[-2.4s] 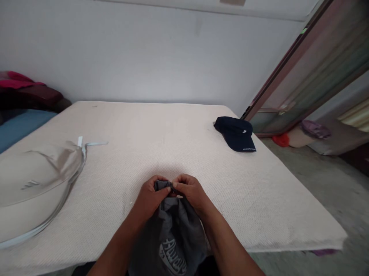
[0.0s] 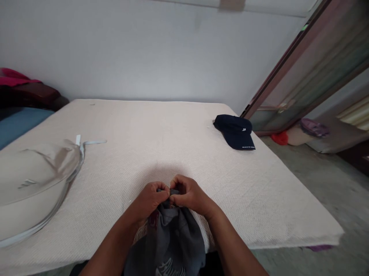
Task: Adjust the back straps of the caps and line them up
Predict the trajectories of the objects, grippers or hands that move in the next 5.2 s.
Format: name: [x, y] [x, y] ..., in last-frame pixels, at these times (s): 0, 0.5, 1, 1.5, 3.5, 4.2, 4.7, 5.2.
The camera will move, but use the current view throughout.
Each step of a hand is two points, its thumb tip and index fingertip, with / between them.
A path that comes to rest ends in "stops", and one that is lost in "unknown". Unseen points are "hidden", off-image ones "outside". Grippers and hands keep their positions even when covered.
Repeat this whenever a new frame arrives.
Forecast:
gray cap with Always lettering: [171, 241] [172, 239] [172, 238] [170, 238] [168, 191] [160, 187] [185, 154] [203, 128]
left hand: [170, 195]/[168, 196] [167, 187]/[163, 190] [171, 185]/[171, 190] [167, 189]/[168, 194] [119, 164]/[141, 163] [135, 165]/[141, 167] [154, 174]/[158, 171] [157, 176]/[158, 173]
right hand: [172, 199]/[173, 191] [174, 188]/[176, 181] [174, 191]/[173, 183] [174, 188]/[174, 188] [209, 189]/[202, 183] [199, 193]/[193, 187] [213, 157]/[211, 152] [222, 133]/[222, 133]

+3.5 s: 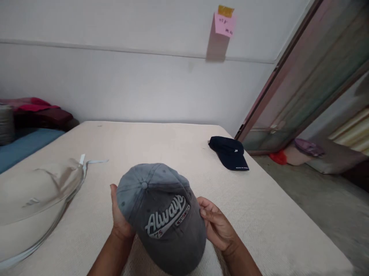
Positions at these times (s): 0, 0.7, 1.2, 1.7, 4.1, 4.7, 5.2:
gray cap with Always lettering: [161, 213] [154, 208] [179, 175] [199, 149] [203, 152] stops
beige baseball cap: [36, 199] [36, 199] [36, 199] [36, 199] [147, 226] [154, 242] [143, 246]
left hand: [119, 184]/[138, 183] [132, 186]/[137, 187] [150, 194]/[154, 192] [153, 197]/[154, 194] [115, 187]/[129, 186] [143, 219]/[146, 201] [129, 206]/[129, 215]
right hand: [200, 211]/[194, 205] [191, 215]/[186, 209] [204, 179]/[202, 173] [216, 154]/[216, 154] [173, 207]/[175, 211] [188, 241]/[184, 246] [172, 211]/[169, 222]

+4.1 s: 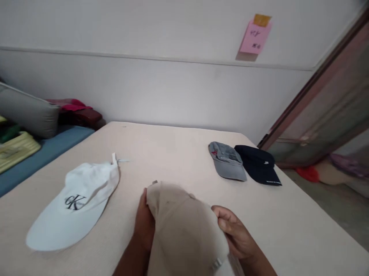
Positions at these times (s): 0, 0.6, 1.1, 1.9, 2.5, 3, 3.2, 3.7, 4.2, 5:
beige baseball cap: [187, 234] [196, 251] [187, 253] [208, 253] [206, 256] [199, 255] [202, 252] [205, 251] [202, 258] [200, 260]
left hand: [153, 188]/[165, 189] [180, 225]/[181, 206] [166, 210]/[167, 219] unknown
right hand: [219, 218]/[217, 222] [236, 258]/[229, 262] [214, 221]/[210, 232] [234, 199]/[231, 203] [226, 201]/[223, 209] [218, 204]/[216, 209] [227, 200]/[225, 203] [237, 197]/[237, 203] [215, 209]/[217, 215] [209, 216]/[207, 223]

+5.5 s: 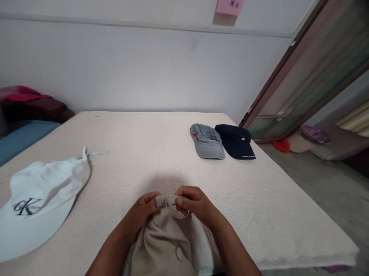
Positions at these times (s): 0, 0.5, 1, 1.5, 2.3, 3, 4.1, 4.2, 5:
beige baseball cap: [163, 244] [164, 244] [164, 245] [164, 246] [165, 246] [165, 248] [166, 248] stops
left hand: [164, 201]/[164, 202] [167, 204]/[166, 202] [167, 200]/[166, 202] [168, 203]/[166, 205] [169, 204]/[168, 204] [169, 205]/[169, 206] [171, 204]/[171, 205] [170, 205]/[170, 205] [174, 212]/[173, 209]
right hand: [176, 199]/[177, 206] [176, 198]/[179, 205] [175, 200]/[179, 208] [174, 200]/[178, 207] [175, 201]/[179, 207] [174, 208]/[179, 212] [174, 203]/[175, 200] stops

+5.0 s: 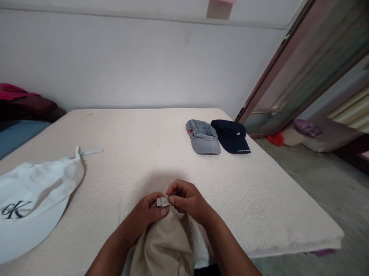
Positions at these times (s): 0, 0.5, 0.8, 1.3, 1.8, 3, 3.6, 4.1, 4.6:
left hand: [169, 208]/[168, 205] [164, 202]/[168, 199] [163, 205]/[164, 205] [169, 212]/[169, 209] [168, 208]/[168, 210] [169, 205]/[173, 207] [166, 209]/[171, 212] [166, 213]/[169, 205] [163, 218]/[167, 208]
right hand: [169, 199]/[169, 195] [174, 196]/[171, 198] [178, 200]/[180, 206] [174, 202]/[177, 209] [170, 201]/[174, 206] [169, 201]/[168, 197] [171, 201]/[168, 200] [172, 206]/[171, 199] [171, 211]/[170, 204]

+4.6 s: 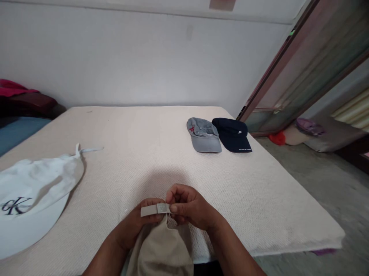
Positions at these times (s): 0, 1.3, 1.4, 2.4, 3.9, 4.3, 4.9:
beige baseball cap: [162, 248] [164, 250] [164, 250] [162, 248] [163, 248] [165, 245] [154, 234]
left hand: [162, 217]/[166, 206] [168, 220]/[170, 207] [167, 222]/[168, 205] [165, 209]/[174, 214] [168, 207]/[176, 213] [163, 201]/[168, 211] [145, 184]/[161, 190]

